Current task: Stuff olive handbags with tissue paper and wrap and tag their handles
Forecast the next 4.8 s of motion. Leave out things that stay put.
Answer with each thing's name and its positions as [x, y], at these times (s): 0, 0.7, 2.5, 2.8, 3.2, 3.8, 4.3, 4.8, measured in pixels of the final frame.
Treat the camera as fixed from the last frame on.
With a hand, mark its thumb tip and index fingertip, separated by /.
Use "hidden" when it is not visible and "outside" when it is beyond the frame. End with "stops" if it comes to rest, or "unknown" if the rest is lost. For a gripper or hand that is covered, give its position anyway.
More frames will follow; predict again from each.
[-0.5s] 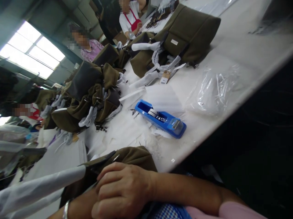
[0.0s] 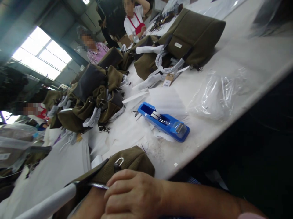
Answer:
olive handbag with wrapped handles and flower charm: [112, 179] [95, 218] [98, 218] outside outside outside outside outside
crumpled white tissue paper: hidden [101, 215] [96, 204] [90, 210] hidden hidden hidden hidden
right hand: outside outside/[109, 215] [111, 186]/[110, 185] unknown

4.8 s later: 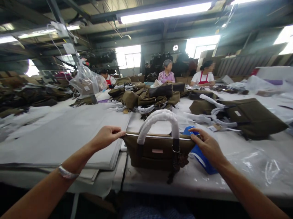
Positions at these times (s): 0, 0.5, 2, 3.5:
olive handbag with wrapped handles and flower charm: [158, 152] [153, 147] [157, 149] [159, 150]
left hand: [127, 131]/[118, 138] [147, 154]/[148, 151] [152, 123]/[153, 118] [157, 128]/[154, 124]
right hand: [190, 133]/[188, 130] [186, 154]/[188, 146] [171, 145]/[167, 138] [176, 132]/[174, 124]

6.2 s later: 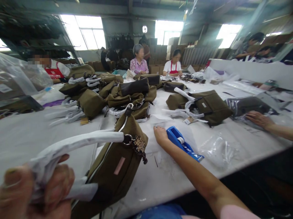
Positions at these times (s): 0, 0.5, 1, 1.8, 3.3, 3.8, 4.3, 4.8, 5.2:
olive handbag with wrapped handles and flower charm: hidden [132, 171] [138, 192] [131, 204] [150, 177] [144, 193] [141, 210] outside outside
white serrated paper strip: hidden [178, 114] [164, 152] [166, 164] [156, 159] [152, 156] [137, 157] [145, 159] [151, 159]
right hand: [153, 133]/[154, 130] [169, 120]/[165, 119] [164, 154]/[158, 154] [205, 132]/[193, 143] [162, 167]/[158, 174] [152, 168]/[149, 177] [167, 185]/[162, 173] [156, 166]/[154, 169] [152, 165]/[149, 171]

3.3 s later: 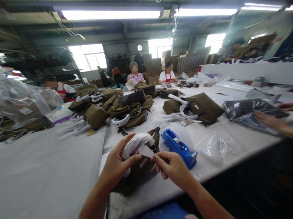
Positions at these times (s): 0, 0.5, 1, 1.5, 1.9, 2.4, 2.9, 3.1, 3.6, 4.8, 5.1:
olive handbag with wrapped handles and flower charm: [140, 161] [135, 170] [130, 174] [129, 175] [132, 175] [131, 175] [130, 171] [132, 167] [135, 158] [132, 161] [132, 161]
white serrated paper strip: [146, 151] [142, 148] [128, 148] [130, 146] [135, 145] [134, 144] [125, 141] [150, 166] hidden [144, 164] [144, 164]
left hand: [139, 153]/[134, 136] [137, 148]/[139, 143] [131, 143]/[131, 141] [131, 144]/[132, 140] [132, 146]/[134, 140] [131, 146]/[129, 135] [118, 136]/[116, 127] [140, 149]/[136, 135] [131, 141]/[135, 135] [171, 171]/[165, 150] [167, 165]/[170, 168]
right hand: [152, 157]/[151, 165] [142, 156]/[141, 165] [149, 162]/[147, 156] [139, 148]/[140, 151] [138, 148]/[137, 154] [138, 145]/[137, 144] [148, 151]/[138, 152] [167, 143]/[160, 142] [168, 166]/[164, 160] [180, 164]/[178, 167] [178, 180]/[178, 184]

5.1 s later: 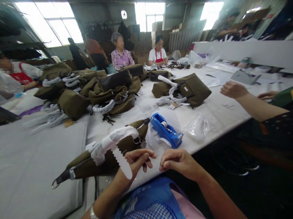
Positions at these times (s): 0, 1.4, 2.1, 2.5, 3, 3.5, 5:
thin plastic tag fastener: [158, 159] [147, 138] [142, 140] [137, 141] [149, 141] [146, 144] hidden
left hand: [150, 153]/[154, 155] [135, 150]/[137, 146] [135, 150]/[135, 145] [131, 144]/[131, 140] [128, 147]/[128, 149] [141, 147]/[142, 146] [135, 146]/[137, 143]
right hand: [162, 166]/[161, 169] [152, 139]/[147, 139] [148, 140]/[143, 140] [143, 140]/[140, 140] [153, 141]/[152, 140] [151, 143]/[149, 143] [151, 127]/[146, 122]

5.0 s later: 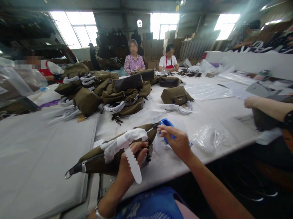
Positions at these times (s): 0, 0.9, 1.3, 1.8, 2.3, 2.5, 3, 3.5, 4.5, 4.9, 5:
olive handbag with wrapped handles and flower charm: [117, 155] [117, 155] [120, 155] [123, 154] [121, 157] [120, 158] [120, 157] [120, 158] [120, 159] [120, 162] [120, 162]
small white tissue sheet: hidden [183, 153] [149, 182] [168, 175] [151, 166] [149, 166] [150, 166] [151, 169] [151, 173] stops
right hand: [162, 131]/[157, 126] [190, 127]/[186, 129] [152, 160]/[149, 156] [173, 157]/[170, 152] [151, 154]/[145, 153] [152, 150]/[145, 151] [156, 151]/[150, 152] [147, 154]/[145, 153] [154, 157]/[151, 152] unknown

